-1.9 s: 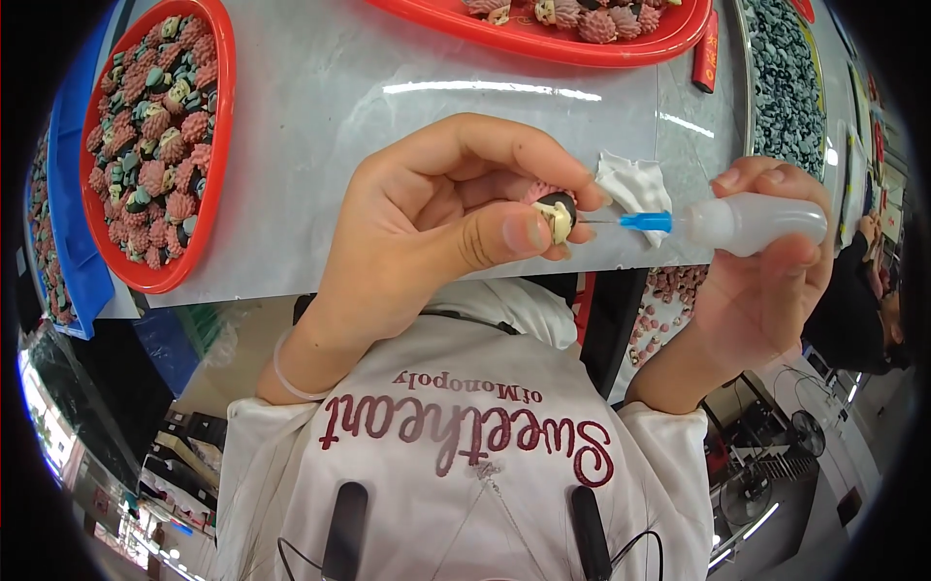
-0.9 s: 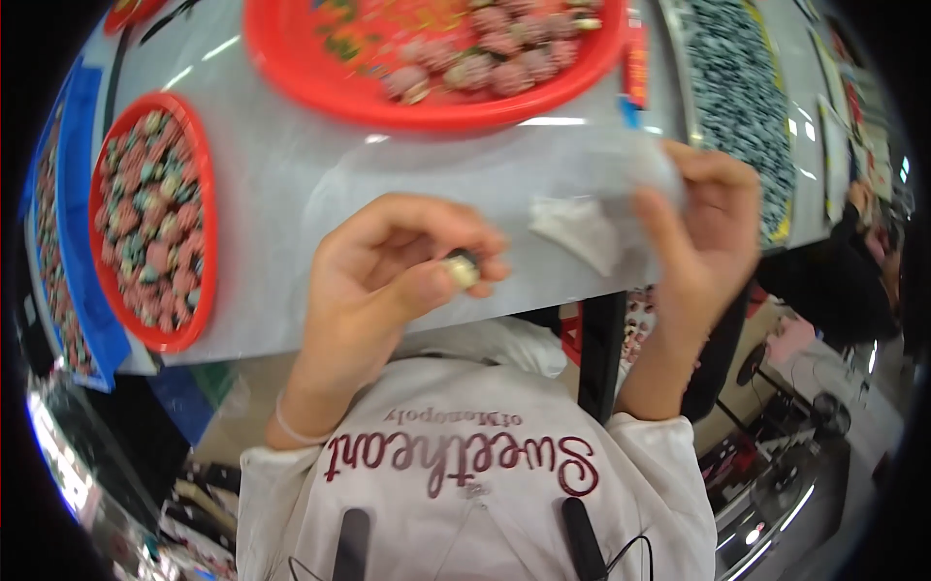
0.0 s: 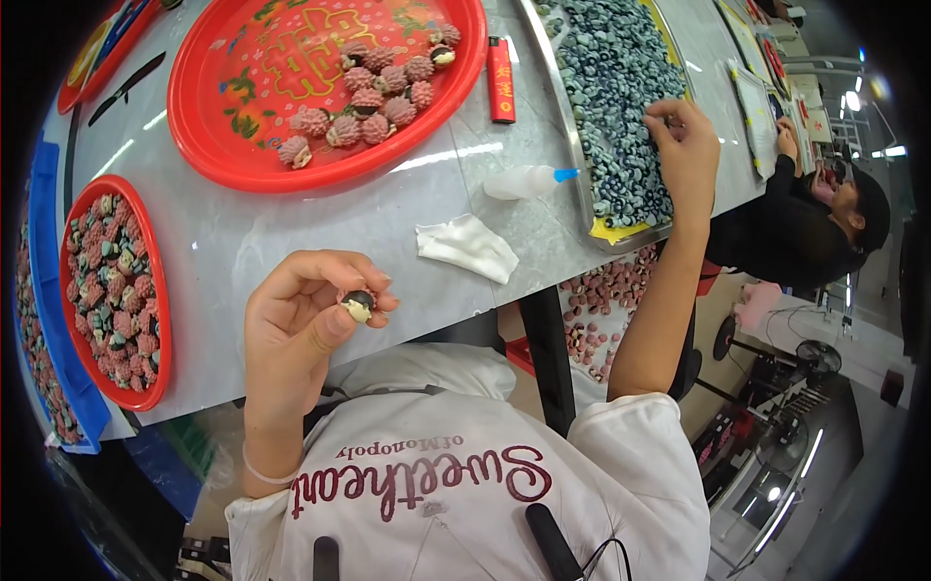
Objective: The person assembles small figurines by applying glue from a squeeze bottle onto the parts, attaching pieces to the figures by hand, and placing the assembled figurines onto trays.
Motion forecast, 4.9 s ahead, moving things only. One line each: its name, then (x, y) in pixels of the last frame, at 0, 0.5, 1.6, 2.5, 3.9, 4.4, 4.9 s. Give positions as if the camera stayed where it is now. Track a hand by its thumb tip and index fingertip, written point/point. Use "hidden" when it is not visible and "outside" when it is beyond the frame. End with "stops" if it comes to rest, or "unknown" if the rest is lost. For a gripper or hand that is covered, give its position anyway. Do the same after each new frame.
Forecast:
clear glue bottle with blue needle tip: (524, 182) (524, 182) (524, 182) (524, 182) (534, 287) (600, 261) (478, 189)
figurine head with pink bumpy hat: (356, 304) (357, 312) (323, 307) hidden hidden hidden hidden
small blue-gray figurine body: hidden (645, 240) (346, 308) hidden hidden hidden hidden
figurine head with pink bumpy hat: (295, 151) (295, 151) (295, 151) hidden (384, 292) stops
left hand: (349, 310)/(352, 277) (346, 315)/(354, 274) (346, 353)/(340, 281) (294, 127)/(299, 105) (374, 308)/(389, 257) (376, 300)/(393, 254) (376, 308)/(377, 266)
right hand: (657, 122)/(661, 109) (666, 247)/(645, 207) (371, 369)/(374, 310) (528, 288)/(527, 267) (579, 347)/(588, 221) (633, 290)/(651, 209) (558, 189)/(569, 150)

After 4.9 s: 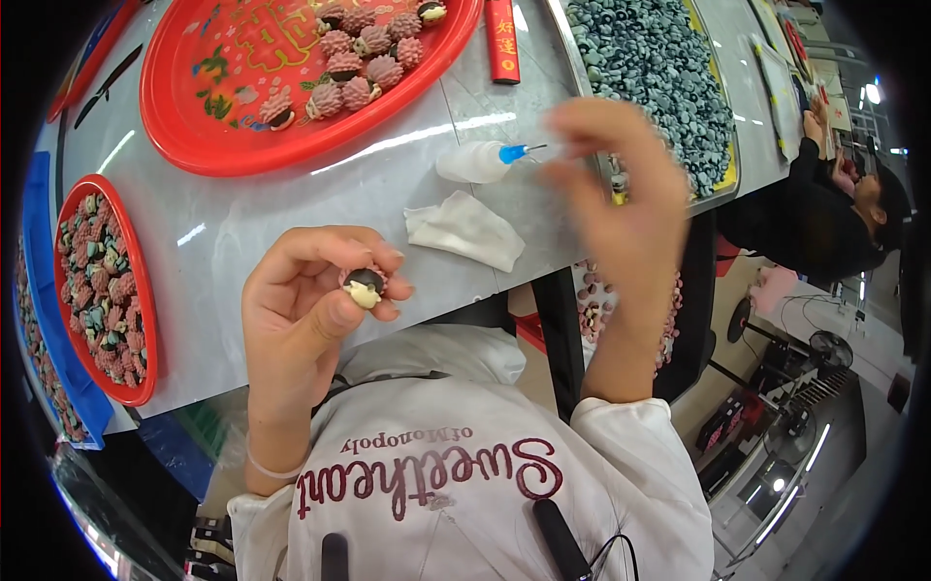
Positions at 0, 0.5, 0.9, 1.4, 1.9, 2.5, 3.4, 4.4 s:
figurine head with pink bumpy hat: (364, 286) (376, 281) (367, 294) (363, 300) (362, 303) (372, 305) hidden hidden
small blue-gray figurine body: hidden hidden (719, 160) (574, 259) (457, 279) (412, 296) hidden hidden
left hand: (352, 306)/(358, 253) (372, 298)/(370, 248) (361, 311)/(367, 259) (360, 314)/(370, 255) (355, 317)/(376, 256) (368, 327)/(382, 258) (103, 293)/(90, 274) (275, 114)/(291, 100)
right hand: (571, 161)/(584, 117) (694, 152)/(697, 137) (725, 170)/(729, 146) (597, 291)/(591, 245) (461, 308)/(484, 240) (416, 316)/(445, 290) (461, 297)/(468, 230) (597, 190)/(599, 148)

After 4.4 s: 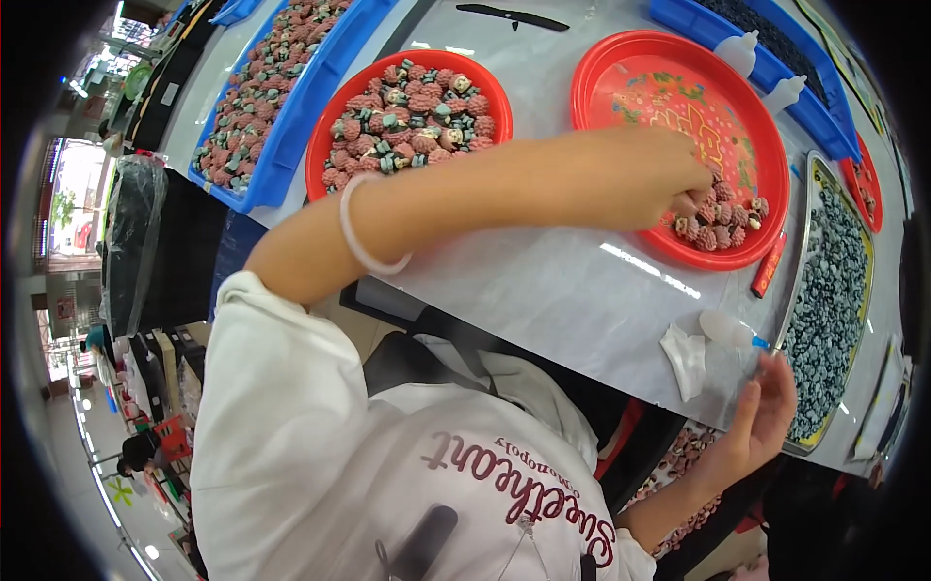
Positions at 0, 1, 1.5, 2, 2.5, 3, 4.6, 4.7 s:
clear glue bottle with blue needle tip: (727, 330) (757, 369) (732, 384) (734, 313) (729, 320) stops
small blue-gray figurine body: hidden hidden hidden hidden hidden (819, 386) (663, 351) (662, 350)
left hand: (663, 202)/(671, 203) (655, 336)/(666, 316) unknown
right hand: (757, 383)/(772, 360) (791, 389)/(779, 343) (731, 431)/(761, 373) (712, 327)/(746, 308) (824, 328)/(831, 320) (818, 399)/(828, 380) (652, 366)/(678, 357) (650, 366)/(677, 356)

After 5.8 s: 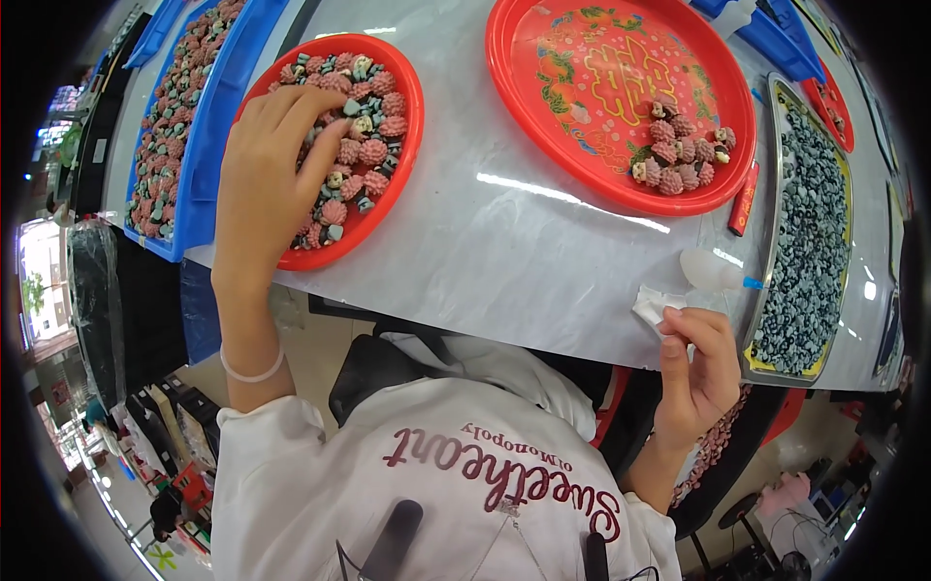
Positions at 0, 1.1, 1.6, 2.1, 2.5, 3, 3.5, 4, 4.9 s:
clear glue bottle with blue needle tip: (713, 272) (713, 272) (716, 279) (780, 339) (750, 335) (742, 359) (724, 253) (717, 258) (717, 258)
figurine head with pink bumpy hat: (646, 171) (610, 110) (631, 342) (641, 318) (639, 316) (633, 310) (626, 319) (632, 322) (641, 329)
left hand: (337, 122)/(333, 99) (600, 145)/(607, 121) (653, 357)/(652, 328) (651, 322)/(654, 295) (647, 317)/(652, 293) (645, 313)/(649, 289) (639, 318)/(634, 296) (638, 325)/(639, 302) (651, 328)/(647, 292)
right hand: (666, 334)/(676, 313) (711, 352)/(722, 335) (712, 297)/(721, 255) (791, 369)/(799, 311) (783, 359)/(773, 301) (727, 417)/(769, 341) (708, 269)/(749, 246) (801, 282)/(806, 274) (674, 356)/(703, 325)

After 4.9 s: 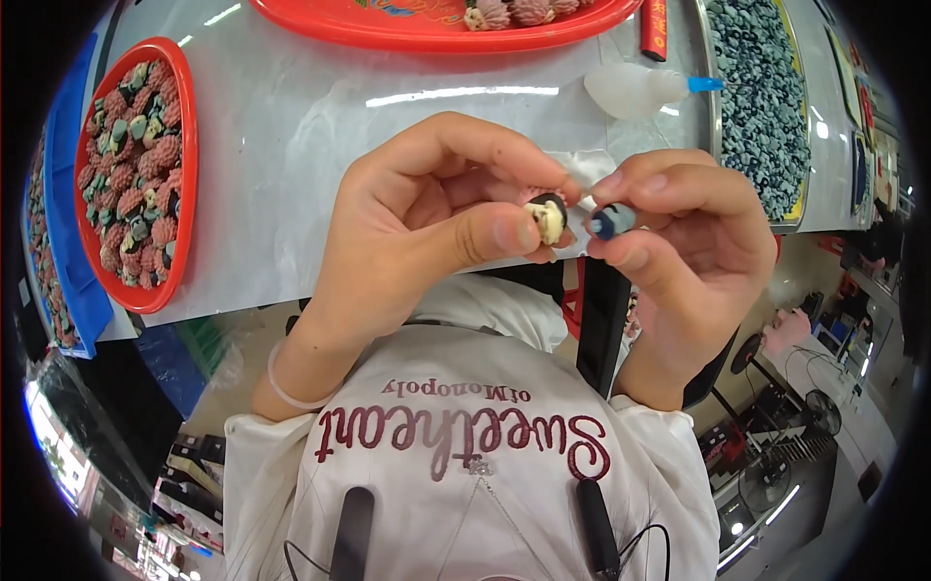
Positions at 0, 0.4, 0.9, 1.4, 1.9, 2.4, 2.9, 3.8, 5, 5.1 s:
clear glue bottle with blue needle tip: (637, 90) (637, 90) (637, 90) (637, 90) (637, 90) (637, 90) (637, 90) (637, 90) (738, 200) (732, 198)
figurine head with pink bumpy hat: (545, 216) (554, 225) (493, 229) hidden hidden hidden hidden hidden hidden hidden
small blue-gray figurine body: (612, 221) (584, 230) (529, 236) hidden hidden hidden hidden hidden hidden hidden
left hand: (542, 220)/(534, 161) (554, 241)/(548, 180) (523, 285)/(533, 206) (123, 168)/(108, 134) (116, 183)/(103, 155) (123, 162)/(113, 131) (99, 160)/(92, 132) outside (522, 197)/(541, 152) (527, 196)/(542, 150)
right hand: (607, 247)/(641, 187) (570, 260)/(618, 221) (522, 318)/(550, 225) (612, 202)/(620, 163) (602, 194)/(604, 171) (603, 198)/(594, 177) (645, 214)/(644, 192) (706, 187)/(721, 160) (800, 244)/(771, 152) (798, 238)/(756, 148)

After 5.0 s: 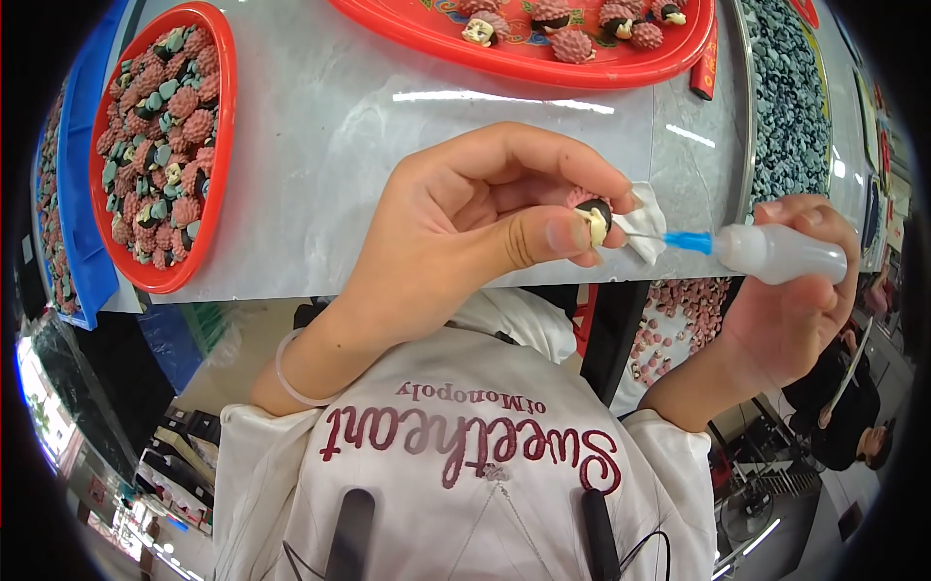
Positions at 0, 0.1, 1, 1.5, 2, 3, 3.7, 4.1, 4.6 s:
clear glue bottle with blue needle tip: (774, 253) (768, 250) (757, 298) (719, 151) (721, 166) stops
figurine head with pink bumpy hat: (591, 218) (592, 219) (585, 209) (584, 206) (590, 223) (571, 208) (595, 233) (590, 243) (585, 244)
small blue-gray figurine body: hidden hidden hidden hidden hidden hidden hidden (770, 105) (815, 169)
left hand: (594, 230)/(602, 182) (599, 229)/(603, 180) (596, 220)/(591, 164) (590, 216)/(591, 164) (598, 234)/(588, 170) (554, 218)/(564, 165) (607, 246)/(580, 193) (582, 249)/(588, 204) (578, 257)/(589, 209)
right hand: (821, 298)/(803, 206) (818, 292)/(790, 200) (733, 380)/(779, 271) (692, 157)/(750, 140) (621, 237)/(621, 211) (775, 250)/(784, 231) (770, 120)/(768, 93) (766, 108)/(764, 90) (814, 175)/(813, 149)

